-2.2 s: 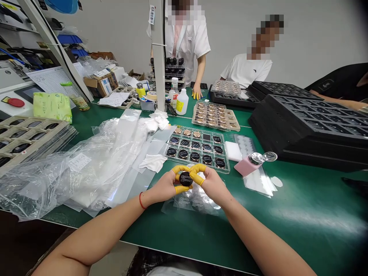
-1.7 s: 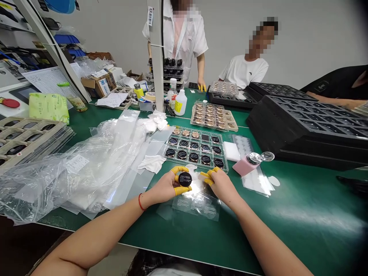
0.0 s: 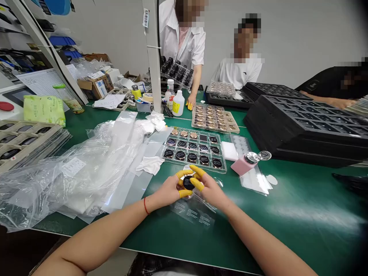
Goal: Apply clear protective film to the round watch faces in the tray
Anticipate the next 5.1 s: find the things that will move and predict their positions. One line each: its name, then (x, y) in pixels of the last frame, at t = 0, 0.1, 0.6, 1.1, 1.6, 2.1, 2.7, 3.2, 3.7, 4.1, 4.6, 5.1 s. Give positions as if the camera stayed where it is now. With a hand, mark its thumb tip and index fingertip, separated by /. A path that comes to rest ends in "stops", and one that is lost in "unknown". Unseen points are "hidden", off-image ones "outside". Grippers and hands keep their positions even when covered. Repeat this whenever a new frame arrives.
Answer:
round black watch face: (189, 182) (190, 170) (202, 135) (204, 138) stops
round black watch face: (194, 135) (194, 135) (194, 135) (185, 150) (183, 182) (181, 187) (180, 180) (180, 177) (180, 176) (180, 178) (178, 174) (172, 166)
small white wiping cloth: (187, 168) (187, 168) (187, 168) (187, 168) (187, 168) (190, 170) (181, 174) (192, 169) (184, 182) (177, 181) (183, 175) (189, 165)
left hand: (194, 194)/(193, 173) (191, 189)/(188, 166) (187, 184)/(188, 174) (181, 171)/(182, 164) (193, 198)/(195, 174) (187, 199)/(190, 179) (186, 188)/(186, 174) (186, 187)/(184, 172) (185, 188)/(183, 171) (184, 190)/(186, 173) (184, 185)/(181, 168) (180, 174)/(174, 158)
right hand: (194, 177)/(190, 166) (191, 163)/(189, 156) (198, 134)/(198, 134) (184, 152)/(183, 150) (189, 185)/(186, 187) (193, 177)/(191, 172) (183, 178)/(177, 177) (192, 171)/(187, 169) (190, 184)/(180, 183) (184, 185)/(174, 184) (189, 181)/(181, 176) (196, 173)/(192, 162)

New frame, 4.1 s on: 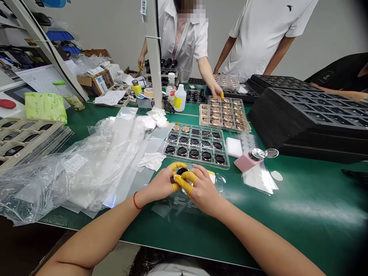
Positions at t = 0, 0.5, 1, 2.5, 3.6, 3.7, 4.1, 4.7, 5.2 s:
round black watch face: (181, 173) (179, 170) (173, 161) (179, 169) (184, 175) (184, 175) (182, 173) stops
small white wiping cloth: (179, 176) (185, 171) (191, 160) stops
white and yellow scraper card: (212, 177) (212, 177) (212, 177) (212, 177) hidden hidden (208, 176) (194, 167) (184, 162)
left hand: (185, 185)/(188, 169) (186, 180)/(182, 164) (181, 169)/(175, 154) (187, 175)/(182, 159) (191, 184)/(189, 167) (191, 184)/(189, 167) (191, 183)/(187, 166) stops
right hand: (186, 181)/(176, 179) (191, 177)/(183, 172) (198, 168)/(194, 158) (206, 159)/(206, 161) (190, 170)/(188, 170) (190, 170)/(187, 170) (205, 172)/(205, 170) (201, 168)/(195, 165) (191, 164)/(185, 163)

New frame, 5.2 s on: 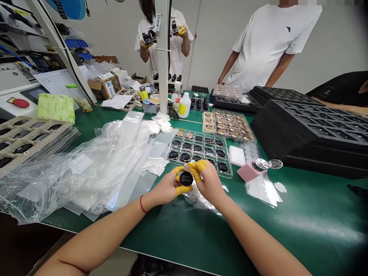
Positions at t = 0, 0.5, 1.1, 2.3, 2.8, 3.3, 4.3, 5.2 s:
round black watch face: (186, 179) (184, 177) (184, 175) (198, 136) stops
round black watch face: (189, 136) (189, 136) (189, 136) (189, 136) (185, 163) (187, 181) (184, 180) (184, 176)
small white wiping cloth: (194, 167) (194, 167) (194, 167) (194, 167) (194, 167) (194, 167) (188, 181) (186, 180)
white and yellow scraper card: (189, 169) (185, 183) (216, 172) (219, 183) stops
left hand: (194, 189)/(192, 172) (192, 188)/(190, 172) (191, 185)/(189, 169) (190, 179)/(188, 168) (187, 176)/(189, 168) (197, 192)/(194, 173) (192, 190)/(190, 174) (189, 186)/(188, 171)
right hand: (195, 171)/(189, 170) (197, 182)/(187, 185) (221, 172)/(215, 166) (189, 132)/(191, 130) (184, 164)/(180, 162) (194, 182)/(193, 182) (190, 184)/(188, 185) (188, 182)/(183, 183)

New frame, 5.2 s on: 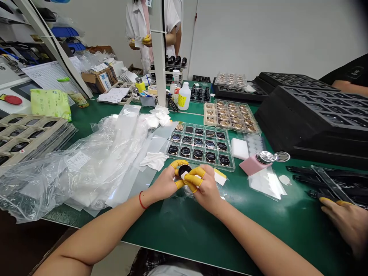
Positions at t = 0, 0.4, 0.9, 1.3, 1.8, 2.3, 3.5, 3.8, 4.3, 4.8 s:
round black watch face: (184, 171) (184, 170) (181, 167) (186, 173) (188, 178) stops
small white wiping cloth: (185, 176) (194, 164) stops
white and yellow scraper card: (220, 177) (220, 177) hidden hidden hidden hidden (217, 175) (204, 170) (189, 171) (187, 181)
left hand: (188, 181)/(187, 165) (191, 179)/(188, 164) (186, 176)/(183, 160) (191, 183)/(189, 165) (196, 188)/(195, 171) (196, 188)/(195, 171) (195, 187)/(192, 169) (195, 186)/(192, 169) (194, 185)/(193, 171) (197, 189)/(195, 173)
right hand: (188, 177)/(182, 178) (194, 162)/(191, 159) (200, 171)/(198, 172) (201, 170)/(201, 173) (195, 173)/(192, 174) (195, 173)/(192, 174) (217, 178)/(219, 175) (208, 174)/(203, 168) (196, 173)/(191, 173) (197, 182)/(187, 182)

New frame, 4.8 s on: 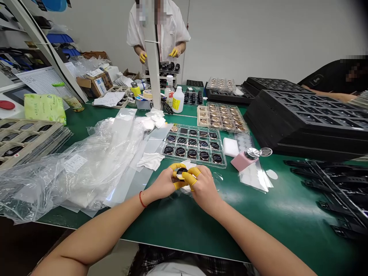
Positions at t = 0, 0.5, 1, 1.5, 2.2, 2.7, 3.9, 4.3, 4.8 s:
round black watch face: (182, 172) (182, 174) (182, 174) (184, 177) (187, 133) hidden (182, 129) stops
round black watch face: (174, 128) (174, 128) (174, 128) (174, 128) (174, 128) (174, 128) (183, 178) (181, 175) (179, 172)
small white wiping cloth: (189, 163) (189, 163) (189, 163) (189, 163) (189, 163) (189, 163) (189, 163) (187, 165) (178, 162)
white and yellow scraper card: (182, 177) (196, 167) (181, 179) (191, 168) (204, 169) stops
left hand: (191, 184)/(189, 170) (191, 184)/(186, 167) (189, 184)/(189, 172) (191, 187)/(190, 170) (185, 176)/(182, 162) (184, 177)/(184, 167) (189, 191)/(191, 172) (188, 186)/(187, 172) (185, 180)/(185, 166)
right hand: (190, 177)/(182, 179) (203, 169)/(198, 168) (192, 183)/(185, 182) (196, 169)/(190, 167) (188, 132)/(188, 130) (172, 126)/(175, 123) (198, 178)/(193, 173) (191, 166)/(189, 169) (183, 170)/(177, 169)

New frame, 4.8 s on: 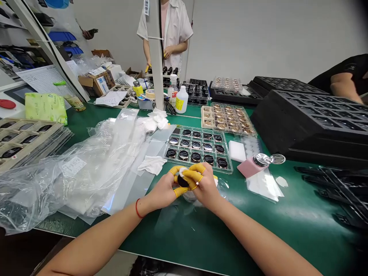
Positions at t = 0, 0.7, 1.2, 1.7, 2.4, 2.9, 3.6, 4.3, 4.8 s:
round black watch face: (183, 179) (179, 179) (184, 179) (177, 172) (182, 175) (186, 181) stops
small white wiping cloth: (183, 172) (177, 179) (193, 171) stops
left hand: (189, 188)/(189, 173) (186, 188)/(188, 173) (190, 187)/(188, 171) (184, 176)/(179, 163) (191, 185)/(186, 167) (193, 190)/(192, 172) (194, 192)/(193, 173) (195, 191)/(193, 174) (192, 190)/(190, 173)
right hand: (187, 178)/(181, 177) (181, 183)/(177, 184) (192, 173)/(189, 172) (193, 174)/(190, 170) (196, 174)/(197, 177) (192, 176)/(191, 179) (192, 177)/(192, 180) (193, 177)/(192, 177) (211, 180)/(210, 176)

